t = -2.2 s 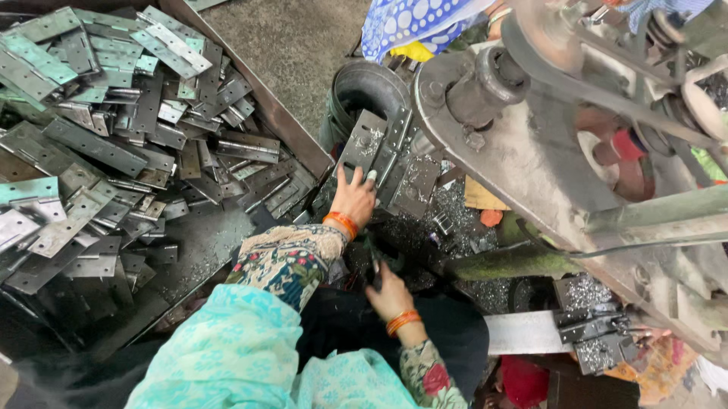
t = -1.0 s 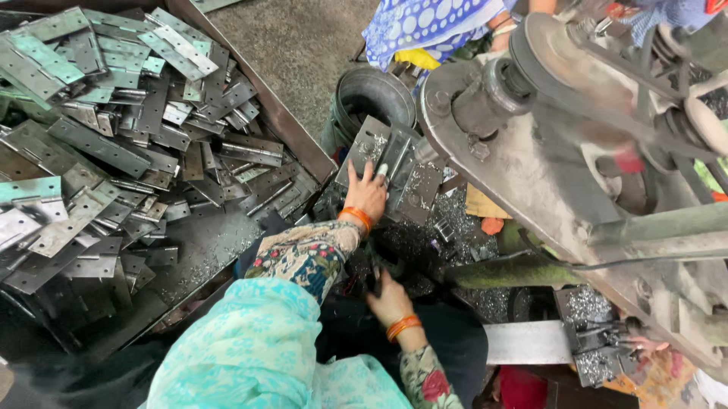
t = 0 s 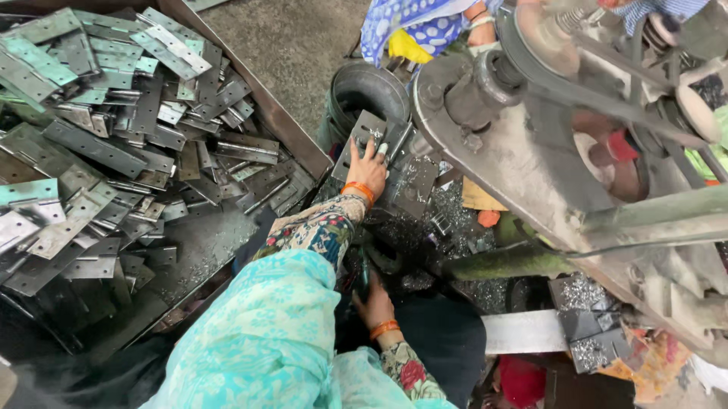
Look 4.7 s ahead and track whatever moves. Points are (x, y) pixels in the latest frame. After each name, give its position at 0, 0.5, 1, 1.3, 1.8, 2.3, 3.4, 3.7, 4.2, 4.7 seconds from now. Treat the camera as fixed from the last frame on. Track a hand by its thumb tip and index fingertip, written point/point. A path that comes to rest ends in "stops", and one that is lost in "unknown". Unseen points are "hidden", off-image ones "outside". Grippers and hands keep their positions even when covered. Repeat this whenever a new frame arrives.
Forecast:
steel butt hinge: (398, 142) (382, 184) (383, 204) (403, 205) (382, 178) (390, 173) (390, 163) (388, 164) (390, 156) (392, 147)
dark drill press lever handle: (363, 279) (376, 260) (398, 248) (388, 282) (379, 280) (370, 278) (365, 280) (371, 280) (358, 287) (359, 289)
left hand: (380, 178)/(379, 169) (363, 221)/(359, 213) (364, 214)/(369, 204) (389, 186)/(390, 180) (369, 215)/(366, 199) (369, 205)/(369, 197) (372, 194)/(371, 189) (373, 196)/(372, 189) (376, 195)/(376, 184) (383, 183)/(377, 173)
right hand: (353, 297)/(370, 275) (369, 274)/(377, 257) (391, 255)/(401, 236) (423, 218)/(431, 209) (375, 226)/(379, 198) (358, 294)/(381, 265) (356, 290)/(376, 263) (362, 290)/(377, 265) (348, 301)/(367, 276) (350, 299)/(368, 273)

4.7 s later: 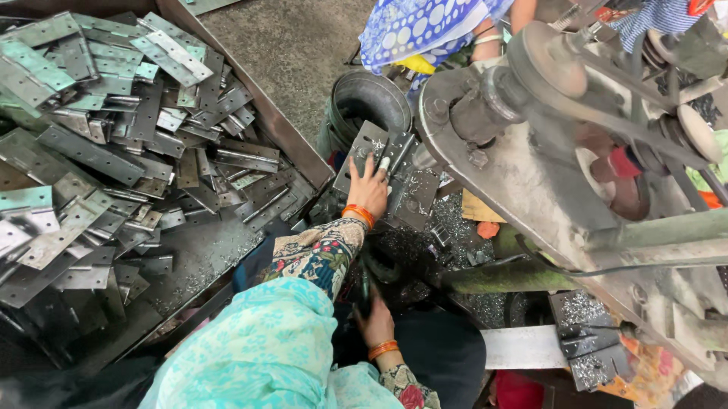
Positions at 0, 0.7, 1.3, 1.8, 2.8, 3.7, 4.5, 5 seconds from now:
steel butt hinge: (248, 157) (262, 161) (266, 174) (381, 194) (395, 187) (398, 170) (405, 166) (410, 162)
dark drill press lever handle: (364, 295) (381, 270) (382, 270) (382, 273) (371, 290) (370, 288) (377, 288) (365, 300)
left hand: (390, 189)/(385, 178) (275, 186)/(272, 165) (283, 184)/(278, 173) (377, 234)/(378, 211) (382, 229)/(394, 207) (384, 201)/(379, 191) (392, 197)/(388, 187) (388, 191)/(386, 182)
right hand: (354, 305)/(373, 279) (375, 291)/(389, 267) (374, 290)/(388, 265) (373, 289)/(388, 264) (365, 312)/(384, 275) (359, 302)/(378, 280) (367, 300)/(386, 270) (354, 313)/(373, 289)

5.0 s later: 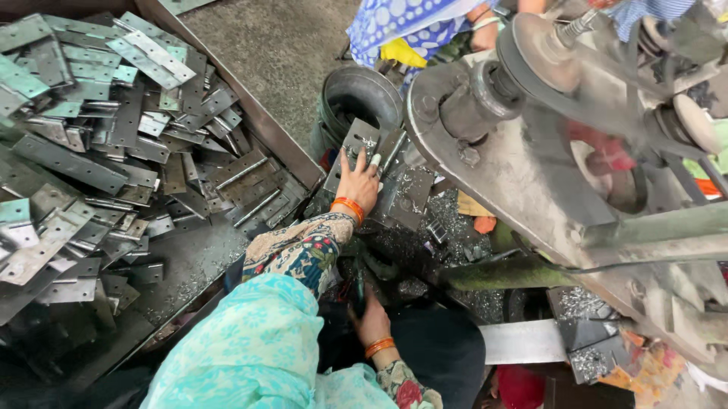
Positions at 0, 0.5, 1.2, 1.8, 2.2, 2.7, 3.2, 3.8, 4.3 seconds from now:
steel butt hinge: (394, 150) (378, 171) (394, 205) (375, 177) (379, 175) (374, 177) (384, 173) (377, 176) (371, 170)
dark drill press lever handle: (358, 292) (373, 260) (386, 281) (377, 277) (370, 274) (373, 262) (376, 267) (363, 272) (361, 278)
left hand: (375, 181)/(372, 172) (363, 211)/(359, 202) (372, 194)/(364, 186) (364, 208)/(360, 191) (361, 209)/(366, 193) (366, 210)/(361, 194) (370, 203)/(374, 189) (366, 208)/(364, 196) (358, 209)/(354, 200)
right hand: (348, 306)/(366, 280) (366, 274)/(377, 251) (405, 226)/(418, 209) (373, 223)/(374, 195) (364, 293)/(378, 262) (368, 277)/(380, 256) (376, 285)/(387, 260) (361, 291)/(374, 264) (352, 289)/(367, 263)

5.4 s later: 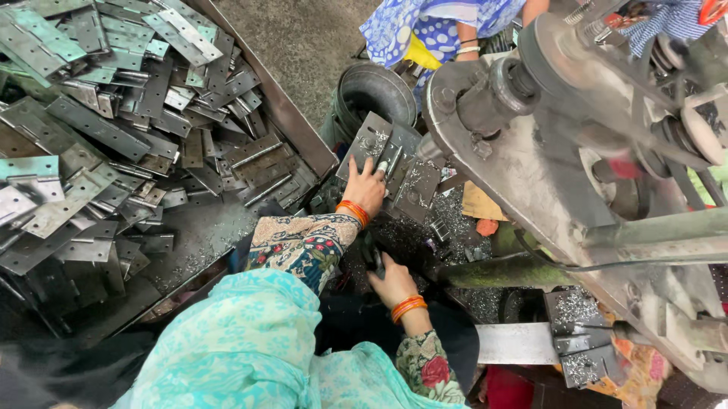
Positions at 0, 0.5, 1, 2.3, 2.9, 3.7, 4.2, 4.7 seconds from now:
steel butt hinge: (394, 162) (398, 152) (402, 145) (411, 136) stops
steel butt hinge: (256, 156) (256, 156) (256, 156) (274, 156) (258, 159) (390, 186) (392, 171) (395, 169)
dark drill press lever handle: (375, 259) (377, 255) (367, 274) (384, 254) (381, 253) (383, 256) (385, 255) (371, 275)
left hand: (379, 192)/(378, 185) (385, 185)/(384, 179) (392, 186)/(387, 175) (270, 169)/(270, 156) (265, 161)/(253, 145) (370, 217)/(374, 209) (372, 199)/(384, 196) (371, 198)/(387, 194)
right hand: (371, 277)/(382, 258) (370, 273)/(382, 255) (358, 283)/(375, 262) (378, 272)/(389, 253) (373, 270)/(389, 247) (375, 271)/(388, 249) (373, 270)/(393, 243) (359, 286)/(382, 259)

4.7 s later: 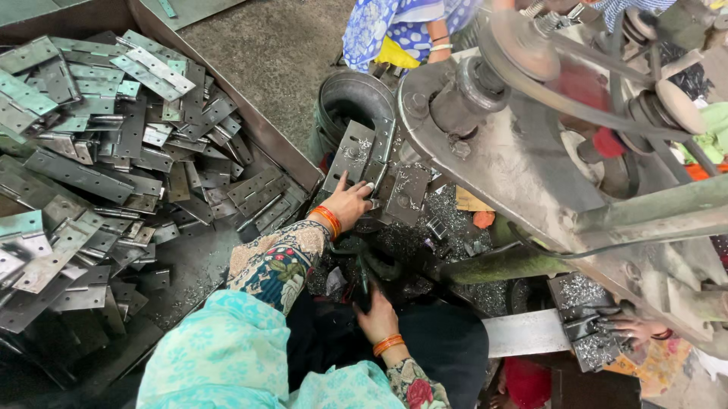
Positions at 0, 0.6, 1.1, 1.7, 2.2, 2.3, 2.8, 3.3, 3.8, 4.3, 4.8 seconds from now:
steel butt hinge: (372, 181) (373, 171) (374, 172) (375, 163) (376, 156) (377, 162) (380, 150) (381, 151) (371, 173) (373, 183) (368, 211)
dark drill press lever handle: (363, 290) (367, 275) (370, 261) (369, 267) (358, 285) (363, 283) (364, 282) (354, 292) (368, 267) stops
left hand: (353, 212)/(368, 206) (361, 198)/(358, 193) (363, 204)/(359, 199) (362, 197)/(362, 193) (364, 195)/(364, 189) (363, 193)/(361, 188) (366, 187)/(365, 179) (363, 184)/(362, 179) (358, 212)/(354, 205) (362, 210)/(361, 198) (358, 230)/(360, 217)
right hand: (352, 303)/(372, 272) (360, 292)/(373, 267) (364, 278)/(376, 258) (362, 287)/(375, 263) (351, 301)/(369, 273) (356, 294)/(372, 263) (356, 301)/(372, 274) (347, 300)/(363, 274) (363, 283)/(373, 262) (364, 283)/(376, 265) (366, 275)/(374, 256)

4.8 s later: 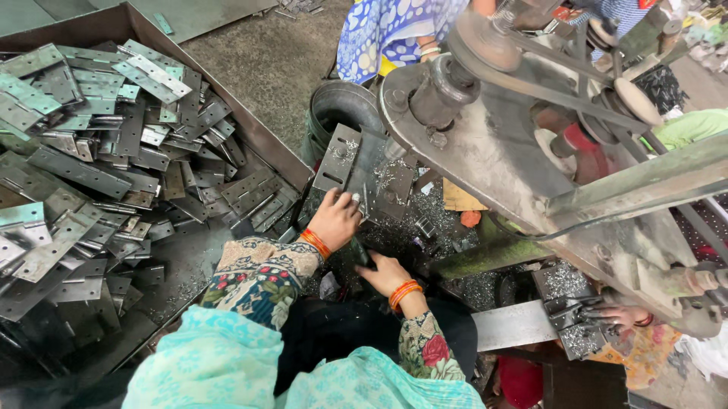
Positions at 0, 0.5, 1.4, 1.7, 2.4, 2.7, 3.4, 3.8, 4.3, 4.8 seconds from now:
steel butt hinge: (361, 202) (391, 195) (368, 183) (364, 178) (369, 164) (369, 162) (373, 151) stops
dark drill press lever handle: (363, 257) (376, 281) (354, 287) (360, 272) (360, 263) (345, 289) (350, 286) (358, 263) (359, 256) (359, 262)
left hand: (351, 222)/(354, 210) (359, 191)/(352, 173) (352, 213)/(354, 199) (354, 205)/(351, 199) (358, 191)/(358, 186) (360, 192)/(359, 186) (363, 188)/(360, 181) (265, 198)/(259, 189) (253, 195)/(256, 179) (246, 195)/(239, 180)
right hand: (359, 266)/(366, 250) (404, 216)/(412, 207) (344, 301)/(366, 271) (354, 289)/(368, 260) (354, 279)/(367, 260) (337, 302)/(355, 273) (343, 302)/(359, 276) (356, 279)/(367, 257) stops

